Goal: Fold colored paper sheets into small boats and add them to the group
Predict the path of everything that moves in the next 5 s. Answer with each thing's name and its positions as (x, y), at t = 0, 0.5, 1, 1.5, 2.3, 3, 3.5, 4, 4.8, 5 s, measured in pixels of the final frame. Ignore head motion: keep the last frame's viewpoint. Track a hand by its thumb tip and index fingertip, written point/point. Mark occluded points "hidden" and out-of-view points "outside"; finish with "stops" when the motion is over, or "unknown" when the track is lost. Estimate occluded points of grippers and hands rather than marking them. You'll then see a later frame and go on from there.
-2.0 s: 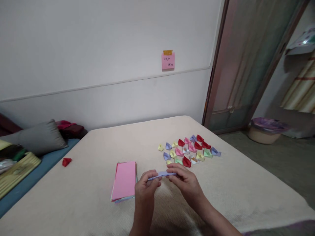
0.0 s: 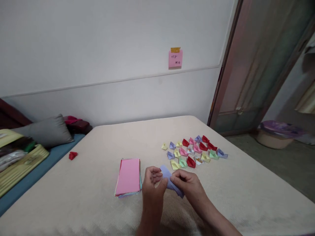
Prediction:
lavender folded paper: (169, 179) (167, 177) (164, 179) (164, 179) (163, 178) (162, 181) (169, 186) (171, 189) stops
left hand: (166, 177)/(161, 171) (162, 175)/(159, 171) (158, 173)/(158, 174) (160, 175)/(160, 177) (159, 175)/(158, 174) (158, 172)/(160, 176) (157, 170)/(160, 174) (164, 176)/(163, 175) (165, 178)/(161, 179) (163, 178)/(164, 179)
right hand: (170, 176)/(174, 183) (171, 176)/(172, 185) (169, 178)/(171, 187) (169, 178)/(171, 187) (168, 179)/(169, 188) (165, 182)/(166, 190) (170, 181)/(173, 186) (172, 183)/(175, 187) stops

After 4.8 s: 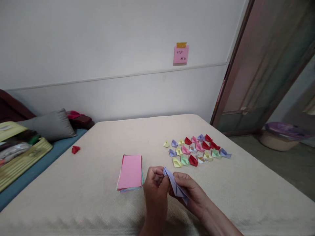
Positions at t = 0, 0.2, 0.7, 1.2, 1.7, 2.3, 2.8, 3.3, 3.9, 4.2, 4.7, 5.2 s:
lavender folded paper: (175, 187) (174, 186) (174, 188) (173, 188) (171, 187) (169, 187) (169, 185) (174, 183) (170, 179) (169, 176) (168, 176) (166, 176)
left hand: (168, 175)/(164, 175) (166, 175)/(167, 176) (163, 170)/(164, 170) (166, 177)/(166, 177) (165, 173)/(163, 180) (162, 171)/(160, 180) (165, 173)/(162, 182) (165, 169)/(166, 181) (162, 172)/(161, 170) (164, 175)/(165, 171) (164, 172)/(165, 173) (166, 173)/(168, 175)
right hand: (174, 179)/(178, 184) (174, 180)/(179, 185) (173, 181)/(175, 186) (172, 182)/(175, 186) (170, 178)/(174, 184) (169, 182)/(170, 180) (170, 182)/(168, 183) (175, 180)/(175, 179) (173, 177)/(173, 172) (173, 177)/(170, 173) (171, 176)/(169, 175) (169, 177)/(167, 177)

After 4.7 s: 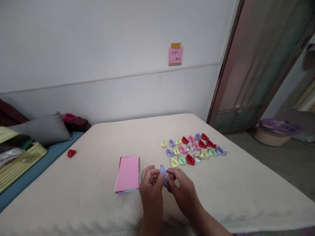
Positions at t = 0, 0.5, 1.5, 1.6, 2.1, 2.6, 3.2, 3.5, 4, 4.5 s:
lavender folded paper: (165, 177) (163, 176) (168, 189) (168, 189) (170, 190) (169, 194) (168, 190) (168, 190) (168, 185) (165, 179)
left hand: (161, 173)/(161, 173) (163, 174)/(165, 176) (163, 175)/(159, 174) (163, 175)/(160, 175) (161, 173)/(161, 175) (162, 175)/(160, 174) (165, 173)/(162, 185) (164, 173)/(163, 181) stops
right hand: (168, 177)/(166, 175) (166, 178)/(164, 178) (169, 186)/(167, 177) (168, 185)/(166, 178) (170, 186)/(168, 179) (170, 192)/(168, 183) (169, 185)/(171, 177) (168, 185)/(169, 179) (169, 181)/(172, 175) (172, 182)/(173, 180)

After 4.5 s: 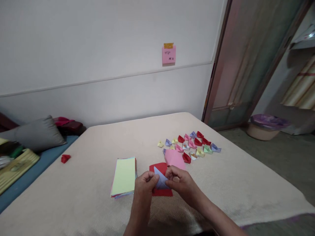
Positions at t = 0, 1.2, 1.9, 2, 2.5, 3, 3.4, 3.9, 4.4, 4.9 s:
lavender folded paper: (161, 180) (165, 175) (165, 182) (165, 183) (165, 184) (165, 183) (166, 182) (163, 177) (164, 178) (163, 174)
left hand: (159, 175)/(158, 182) (162, 176)/(164, 179) (161, 174)/(161, 183) (162, 175)/(161, 182) (166, 181)/(164, 181) (163, 177)/(161, 182) (162, 175)/(160, 183) (158, 173)/(161, 178) (158, 171)/(158, 179) (162, 178)/(157, 180)
right hand: (168, 182)/(168, 180) (169, 176)/(169, 177) (166, 184)/(168, 185) (166, 183)/(167, 185) (165, 184)/(168, 187) (168, 178)/(169, 186) (168, 174)/(173, 180) (167, 170)/(170, 173) (167, 172)/(172, 177) (169, 175)/(172, 177)

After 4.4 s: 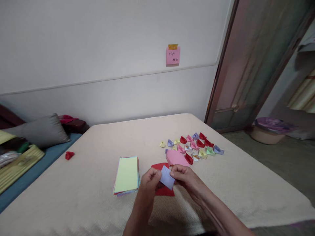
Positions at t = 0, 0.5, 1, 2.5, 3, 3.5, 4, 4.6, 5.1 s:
lavender folded paper: (167, 177) (166, 174) (170, 178) (168, 175) (168, 171) (167, 172) (170, 173) (171, 169) (166, 167)
left hand: (161, 170)/(161, 178) (164, 177)/(160, 180) (163, 183)/(168, 180) (168, 175)/(168, 172) (167, 179)/(168, 177) (165, 177)/(157, 171) (167, 174)/(161, 169) (172, 177)/(164, 165) (163, 172)/(161, 174)
right hand: (170, 172)/(175, 176) (172, 174)/(175, 177) (177, 176)/(173, 174) (172, 175)/(169, 170) (178, 175)/(173, 175) (174, 175)/(175, 168) (171, 176)/(173, 181) (175, 169)/(176, 168) (183, 160)/(181, 163)

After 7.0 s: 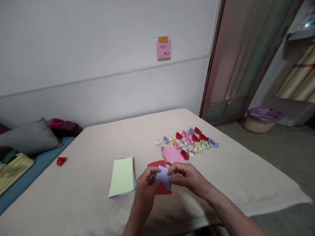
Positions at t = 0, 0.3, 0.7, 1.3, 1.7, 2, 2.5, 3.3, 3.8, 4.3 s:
lavender folded paper: (164, 177) (164, 177) (168, 177) (164, 173) (160, 173) (158, 172) (159, 172) (160, 172) (163, 175) (165, 178)
left hand: (162, 181)/(161, 173) (162, 181)/(161, 173) (165, 180)/(164, 174) (166, 177)/(162, 171) (158, 173)/(151, 164) (157, 173)/(149, 162) (157, 172)/(154, 165) (163, 174)/(156, 165) (164, 177)/(164, 176) (159, 173)/(163, 180)
right hand: (170, 180)/(169, 176) (170, 176)/(167, 178) (169, 174)/(169, 165) (171, 171)/(165, 169) (165, 183)/(159, 173) (167, 181)/(162, 168) (168, 174)/(166, 175) (169, 172)/(165, 174) (165, 175)/(163, 177) (165, 175)/(164, 181)

